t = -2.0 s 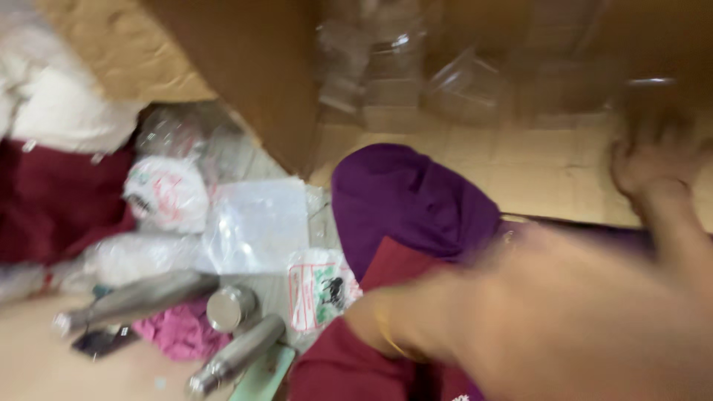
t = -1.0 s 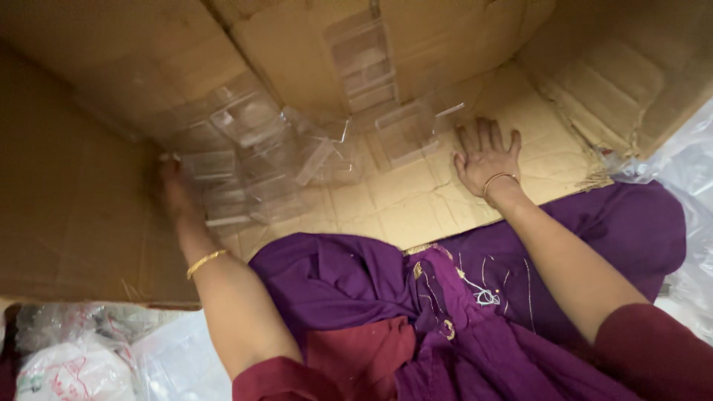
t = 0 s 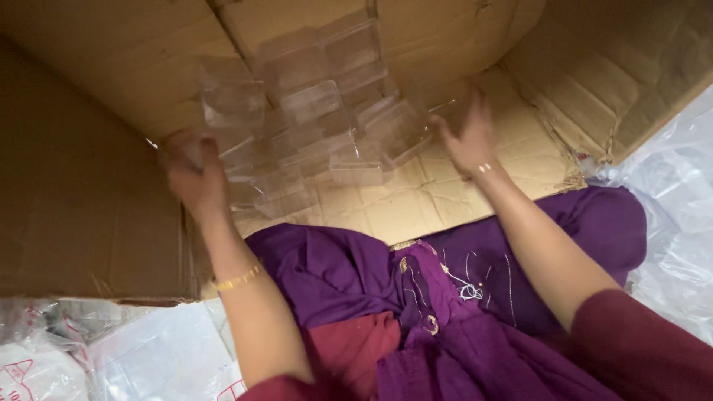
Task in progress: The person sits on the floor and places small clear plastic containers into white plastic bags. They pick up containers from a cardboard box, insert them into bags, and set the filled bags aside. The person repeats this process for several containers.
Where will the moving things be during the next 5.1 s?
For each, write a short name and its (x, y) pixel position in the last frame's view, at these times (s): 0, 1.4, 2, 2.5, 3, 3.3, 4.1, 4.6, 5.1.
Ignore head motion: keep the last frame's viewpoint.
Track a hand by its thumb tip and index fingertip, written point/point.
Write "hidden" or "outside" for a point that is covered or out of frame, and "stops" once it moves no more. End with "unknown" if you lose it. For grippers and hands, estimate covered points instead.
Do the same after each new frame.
clear plastic container: hidden hidden hidden (325, 92) (443, 153) (409, 139) (409, 147) stops
clear plastic container: hidden (353, 164) (348, 148) (351, 154) (354, 161) stops
clear plastic container: (397, 131) (389, 110) (389, 100) (397, 109) stops
left hand: (212, 140)/(198, 132) (337, 142)/(311, 135) (325, 131)/(309, 121) (322, 133)/(313, 127) (278, 139)/(257, 114) (293, 150)/(269, 121) (292, 148)/(264, 131) (217, 135)/(186, 108) (224, 150)/(195, 127)
right hand: (432, 122)/(472, 85) (396, 143)/(411, 86) (400, 133)/(413, 92) (335, 120)/(329, 62) (470, 158)/(454, 120) (430, 140)/(447, 100) (455, 152)/(460, 128) stops

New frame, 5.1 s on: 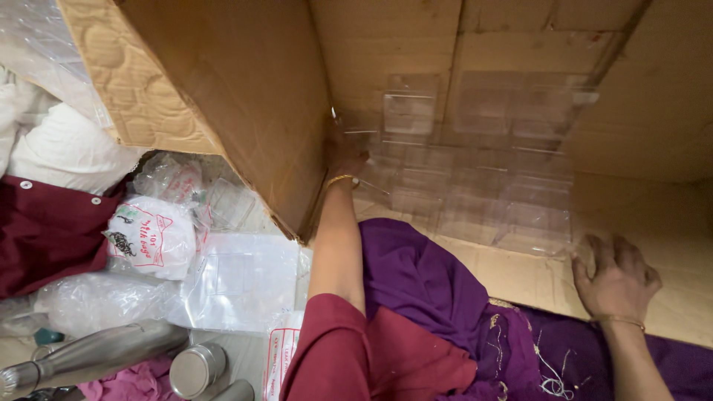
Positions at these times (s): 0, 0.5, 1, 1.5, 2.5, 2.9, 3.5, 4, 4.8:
clear plastic container: (377, 182) (377, 182) (377, 182) (377, 182) (377, 182) (376, 191) (374, 204) (556, 397) outside
clear plastic container: hidden hidden (356, 132) (360, 141) (525, 280) (525, 270) stops
left hand: (359, 149)/(348, 120) (359, 166)/(347, 138) (360, 147)/(340, 124) (367, 148)/(344, 127) (509, 287)/(493, 235) (392, 176)/(379, 161) (365, 210)/(343, 182) (536, 345)/(544, 314) (570, 389)/(595, 387)
right hand: (575, 258)/(591, 239) (574, 256)/(591, 237) (574, 256)/(592, 234) (581, 262)/(599, 240) (570, 265)/(589, 241) (568, 261)/(586, 241) (599, 364)/(643, 315) outside/(593, 396) outside

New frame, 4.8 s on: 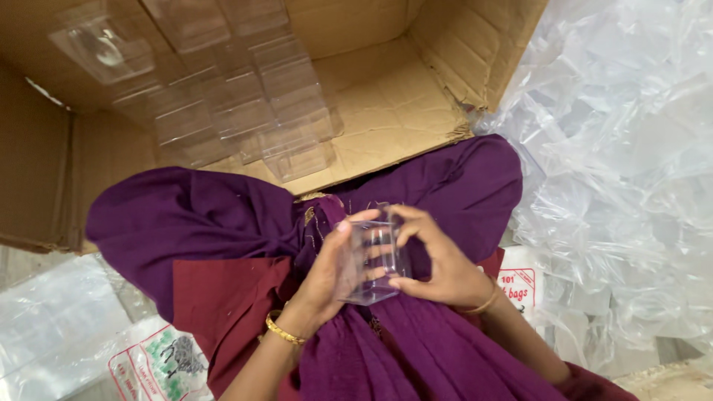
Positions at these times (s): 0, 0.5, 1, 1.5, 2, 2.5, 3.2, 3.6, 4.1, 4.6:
clear plastic container: (373, 260) (382, 256) (383, 259) (388, 270) (316, 207) (282, 186) (303, 181) stops
bag packet with cow print: (165, 365) (165, 365) (165, 365) (165, 365) (165, 365) (165, 365) (165, 365) (157, 356) (143, 356) (153, 348)
left hand: (343, 220)/(378, 213) (358, 214)/(389, 213) (356, 216)/(391, 215) (362, 222)/(399, 230) (290, 220)/(277, 184) (265, 199)/(240, 156) (180, 327)/(165, 323) (117, 373)/(134, 355) (182, 322)/(185, 313) (186, 305)/(177, 313)
right hand: (394, 283)/(398, 234) (399, 304)/(401, 208) (397, 311)/(402, 214) (395, 325)/(400, 224) (399, 262)/(418, 204) (564, 291)/(564, 288) (481, 220)/(484, 229) (485, 216)/(487, 225) (481, 210)/(483, 224) (475, 205)/(480, 225)

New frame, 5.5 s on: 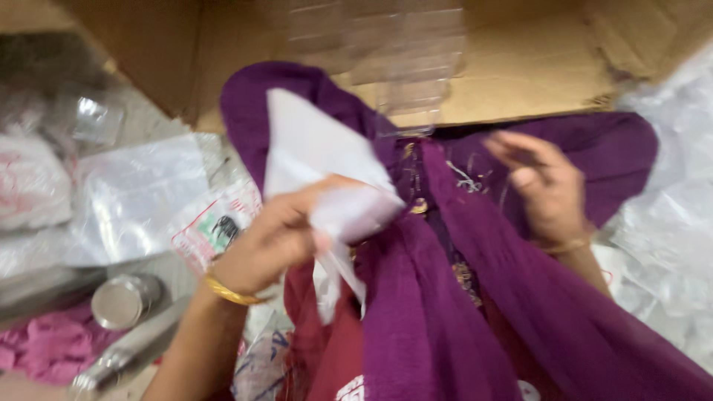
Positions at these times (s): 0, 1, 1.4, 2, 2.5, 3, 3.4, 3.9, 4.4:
clear plastic container: (410, 111) (410, 111) (410, 111) (410, 111) (410, 111) (410, 111) (427, 123) (440, 155) (701, 105)
bag packet with cow print: (217, 231) (236, 245) (230, 239) stops
bunch of white plastic bags: (323, 184) (339, 201) (363, 204) (358, 202) (385, 216) (382, 190) (401, 190) (407, 203) (421, 213)
thin white plastic bag: hidden hidden hidden hidden (438, 182) (413, 120) (428, 125) (440, 157) (703, 99)
left hand: (314, 240)/(348, 214) (251, 218)/(246, 187) (382, 166)/(379, 147) (400, 148)/(385, 151) (418, 166)/(415, 184) (376, 109)/(361, 114) (395, 104)/(394, 89) (408, 127)/(410, 127) (452, 144)/(452, 138)
right hand: (517, 178)/(509, 142) (401, 165)/(391, 165) (402, 180)/(401, 174) (432, 170)/(428, 165) (458, 156)/(447, 162) (459, 111)/(450, 104) (473, 108)/(466, 96) (476, 125)/(468, 127) outside

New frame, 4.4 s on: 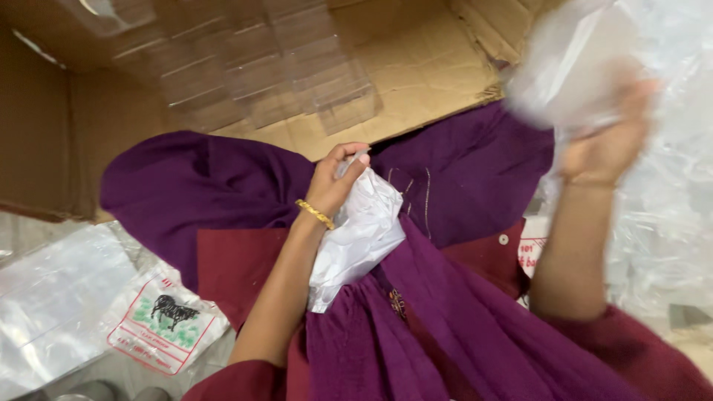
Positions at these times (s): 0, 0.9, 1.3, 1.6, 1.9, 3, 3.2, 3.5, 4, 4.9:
clear plastic container: (346, 105) (346, 105) (346, 105) (346, 105) (346, 105) (371, 145) (387, 230) (654, 46) hidden hidden
bunch of white plastic bags: (356, 234) (365, 224) (367, 228) (367, 228) (366, 232) (344, 231) (338, 247) (354, 220) (354, 221) (363, 210)
thin white plastic bag: hidden hidden hidden hidden (383, 186) (358, 142) (387, 224) (655, 47) hidden hidden
left hand: (367, 160)/(368, 152) (373, 169)/(375, 149) (376, 174)/(380, 158) (366, 159)/(369, 162) (357, 154)/(368, 176) (333, 146)/(334, 143) (373, 142)/(376, 140) (367, 147)/(371, 138) (357, 146)/(365, 140) (370, 145)/(381, 135)
right hand: (626, 90)/(610, 71) (404, 169)/(408, 155) (408, 171)/(408, 164) (407, 165)/(400, 160) (404, 162)/(395, 174) (403, 127)/(389, 122) (391, 159)/(367, 172) (681, 52)/(657, 35) (562, 67)/(569, 43) (472, 105)/(474, 79)

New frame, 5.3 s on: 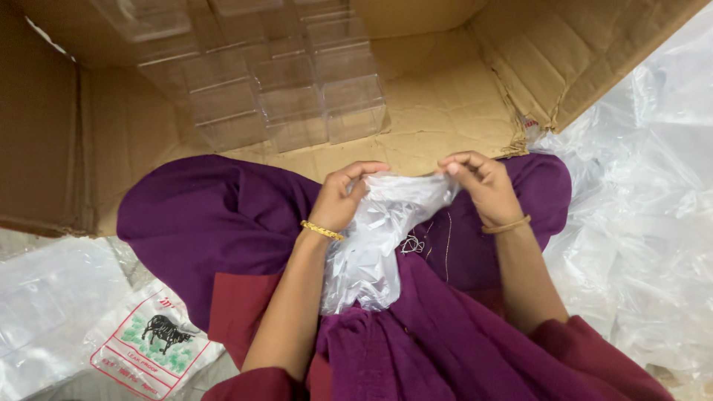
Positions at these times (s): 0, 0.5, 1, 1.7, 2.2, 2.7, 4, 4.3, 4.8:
clear plastic container: (354, 109) (354, 109) (354, 109) (383, 164) (403, 230) hidden hidden hidden hidden
clear plastic container: (296, 120) (296, 120) (296, 120) (296, 120) (296, 120) (296, 120) (296, 120) (294, 120) (401, 195)
bunch of white plastic bags: (370, 239) (374, 241) (368, 247) (351, 236) (363, 267) (375, 246) (351, 232) (313, 209) (366, 254)
thin white plastic bag: hidden hidden (394, 196) (382, 169) (402, 228) outside hidden hidden hidden
left hand: (367, 184)/(385, 168) (388, 177)/(381, 172) (371, 166)/(374, 179) (340, 155)/(345, 141) (373, 172)/(377, 170) (397, 186)/(403, 174) (333, 161)/(328, 170) (267, 135)/(261, 124) (366, 174)/(380, 167)
right hand: (445, 172)/(438, 165) (414, 187)/(414, 180) (418, 177)/(409, 188) (419, 147)/(412, 132) (412, 189)/(399, 183) outside (435, 146)/(425, 162) (333, 120)/(317, 94) (444, 181)/(436, 167)

